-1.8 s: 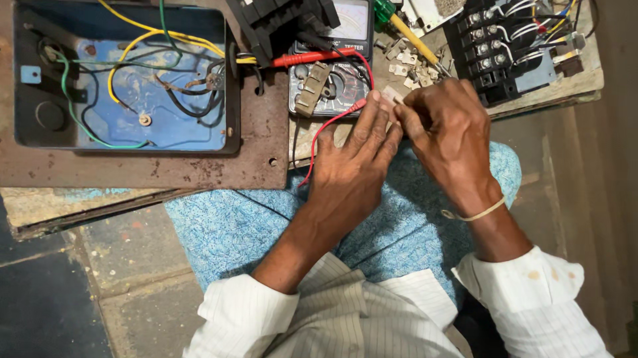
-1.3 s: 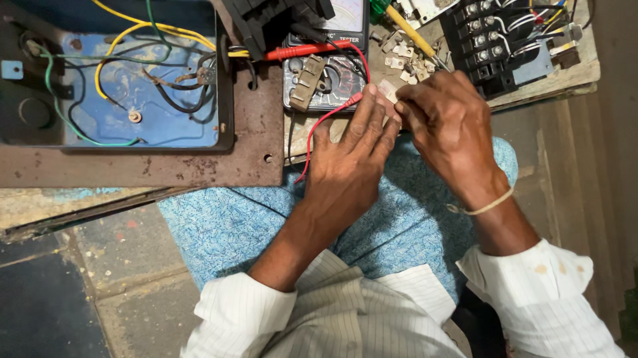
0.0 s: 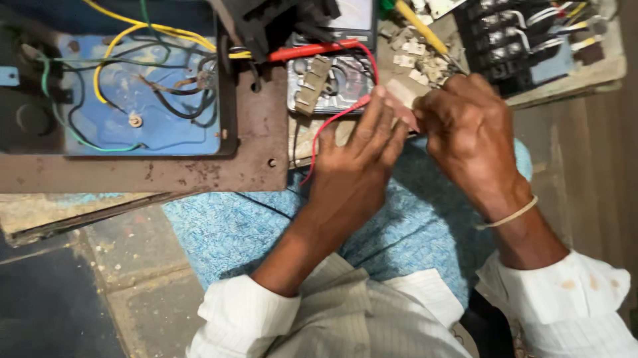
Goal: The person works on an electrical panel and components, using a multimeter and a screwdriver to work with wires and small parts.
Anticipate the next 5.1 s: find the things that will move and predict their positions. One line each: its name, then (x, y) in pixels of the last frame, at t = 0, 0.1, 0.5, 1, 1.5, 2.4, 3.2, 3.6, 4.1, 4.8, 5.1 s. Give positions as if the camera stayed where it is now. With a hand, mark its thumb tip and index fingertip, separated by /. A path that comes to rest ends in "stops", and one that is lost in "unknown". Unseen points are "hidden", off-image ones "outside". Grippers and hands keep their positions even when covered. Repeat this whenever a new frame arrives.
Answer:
small slotted metal contact strip: hidden hidden hidden hidden (430, 113) hidden hidden hidden hidden (408, 113) (402, 112)
left hand: (377, 157)/(399, 120) (379, 157)/(399, 117) (381, 160)/(399, 127) (384, 161)/(397, 135) (377, 158)/(407, 120) (384, 165)/(409, 135) (386, 165)/(391, 159) (390, 163)/(394, 157) (384, 161)/(392, 155) (382, 160)/(413, 132) (383, 161)/(409, 133)
right hand: (425, 111)/(422, 107) (409, 97)/(408, 95) (408, 101)/(409, 95) (407, 84)/(403, 79) (444, 100)/(444, 108) (410, 101)/(411, 106) (413, 114)/(410, 106) (409, 110)/(408, 105) (406, 103)/(409, 104) (426, 105)/(429, 103) (411, 123)/(416, 110)

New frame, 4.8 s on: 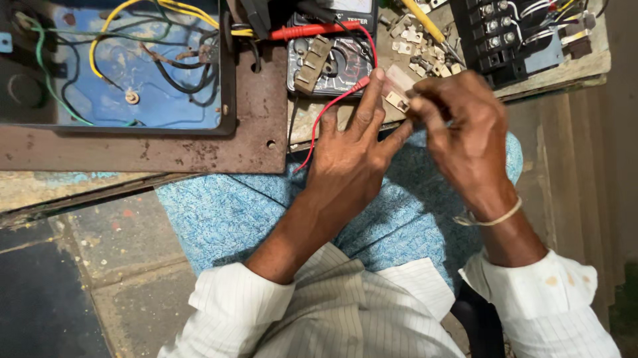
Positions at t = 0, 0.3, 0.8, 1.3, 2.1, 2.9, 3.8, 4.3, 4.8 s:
small slotted metal contact strip: (398, 100) (392, 99) (408, 107) hidden hidden hidden hidden (537, 53) (466, 62)
left hand: (374, 147)/(403, 119) (374, 147)/(399, 120) (384, 146)/(410, 117) (376, 149)/(383, 141) (379, 151)/(383, 143) (413, 144)/(419, 92) (434, 123)/(436, 79) (449, 107)/(481, 67) (458, 61)/(463, 56)
right hand: (415, 92)/(417, 91) (401, 110)/(405, 97) (412, 101)/(419, 101) (403, 78)/(395, 82) (395, 80)/(397, 83) (487, 87)/(483, 70) (475, 62)/(482, 53) (548, 60)/(541, 57) (474, 78)/(469, 67)

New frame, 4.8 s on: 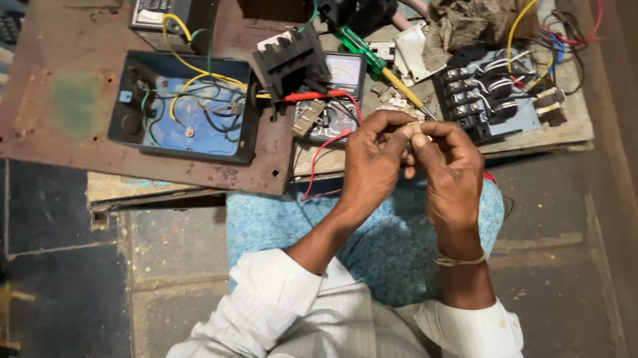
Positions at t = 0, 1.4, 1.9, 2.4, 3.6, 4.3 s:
grey-brown plastic contact carrier: (308, 117) (359, 155) (360, 161) (370, 152) (364, 159) (361, 160)
small slotted metal contact strip: (415, 129) (386, 135) (382, 132) (397, 146) (382, 147) (376, 159)
left hand: (411, 129)/(415, 127) (366, 164)/(361, 139) (375, 173)/(369, 139) (353, 143)/(378, 128) (354, 148)/(384, 137) (353, 153)/(378, 139)
right hand: (419, 138)/(417, 132) (396, 138)/(382, 135) (386, 135)/(382, 138) (408, 151)/(396, 146) (394, 150)/(390, 151) (388, 159)/(385, 164)

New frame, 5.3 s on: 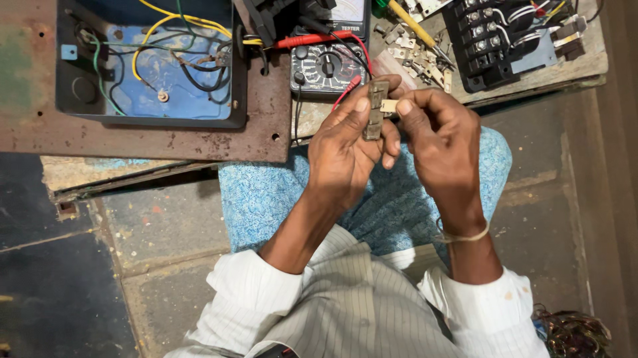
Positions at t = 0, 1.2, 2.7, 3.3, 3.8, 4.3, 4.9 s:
grey-brown plastic contact carrier: (376, 109) (374, 115) (364, 109) (365, 108) (371, 118) (366, 119) (370, 125)
small slotted metal contact strip: (391, 105) (388, 111) (364, 113) (364, 112) (377, 125) (378, 123) (379, 129)
small slotted metal contact strip: hidden hidden (438, 122) (438, 103) (409, 97) (386, 100) (387, 104)
left hand: (361, 99)/(393, 80) (367, 107)/(391, 89) (343, 99)/(371, 82) (342, 98)/(366, 78) (346, 98)/(372, 90) (346, 101)/(373, 90) (350, 106)/(370, 94)
right hand: (402, 102)/(393, 105) (403, 111)/(403, 117) (449, 127)/(444, 75) (447, 112)/(442, 73) (422, 92)/(413, 90) (397, 101)/(395, 97) (397, 102)/(389, 106)

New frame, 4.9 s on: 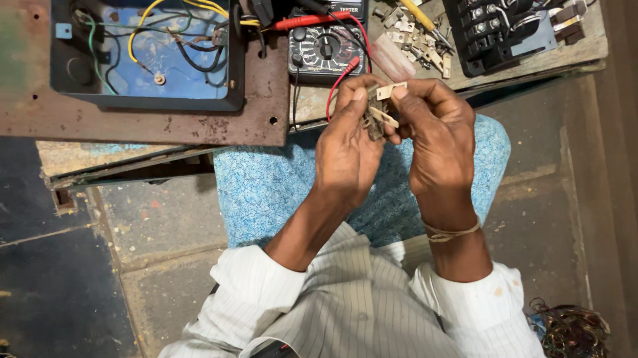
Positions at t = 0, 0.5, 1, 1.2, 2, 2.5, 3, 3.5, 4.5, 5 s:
grey-brown plastic contact carrier: (375, 113) (377, 118) (378, 122) (379, 122) (379, 126) (384, 129) (391, 134) (388, 134) (394, 133) (399, 134)
small slotted metal contact strip: (384, 117) (379, 120) (384, 124) (386, 124) (378, 130) (382, 134) (386, 136) (383, 139) (392, 138) (397, 139)
small slotted metal contact strip: (392, 91) (392, 96) (398, 99) (396, 102) (390, 105) (396, 110) (406, 115) (407, 117) (411, 117) (420, 118)
left hand: (354, 93)/(375, 81) (356, 94)/(383, 90) (364, 98)/(384, 94) (363, 98)/(387, 93) (364, 100)/(388, 104) (372, 101)/(396, 102) (379, 107)/(405, 107) (384, 107)/(407, 109) (386, 110)/(409, 107) (393, 111)/(415, 111)
right hand: (403, 88)/(394, 92) (398, 97)/(394, 103) (399, 103)/(401, 108) (403, 100)/(398, 112) (394, 110)/(390, 120) (403, 112)/(397, 119) (412, 114)/(407, 122) (414, 118)/(420, 123) (419, 118)/(417, 125) (425, 116)/(424, 123)

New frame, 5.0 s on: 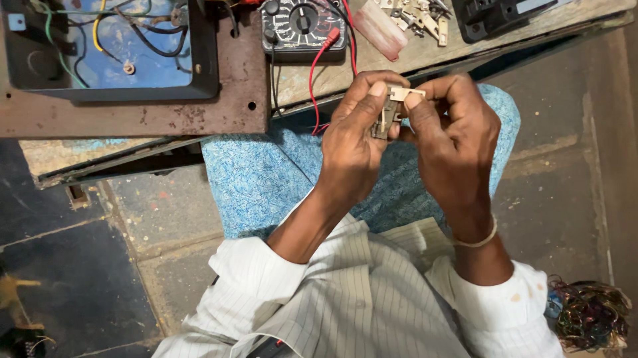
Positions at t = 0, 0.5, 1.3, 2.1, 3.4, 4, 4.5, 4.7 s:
grey-brown plastic contact carrier: (385, 113) (380, 114) (375, 115) (371, 109) (358, 99) (356, 101) (360, 107) (361, 108)
small slotted metal contact strip: (383, 119) (383, 124) (385, 117) (386, 111) (355, 101) (355, 102) (364, 105) (365, 105)
small slotted metal contact strip: (406, 94) (392, 100) (394, 100) (384, 95) (352, 83) (350, 85) (364, 90) (365, 89)
small slotted metal contact strip: (443, 32) (443, 32) (443, 32) (443, 32) (443, 26) (421, 82) (377, 116) (377, 117)
left hand: (376, 88)/(403, 86) (373, 93)/(403, 83) (365, 94)/(392, 86) (348, 83)/(380, 80) (331, 77)/(362, 64) (332, 78)/(361, 67) (341, 82)/(370, 76) (342, 82)/(371, 76)
right hand: (411, 92)/(411, 100) (396, 111)/(407, 113) (394, 105)/(399, 101) (405, 93)/(387, 108) (445, 42)/(457, 33) (436, 84)/(433, 86) (396, 126)/(393, 125) (394, 122)/(388, 116)

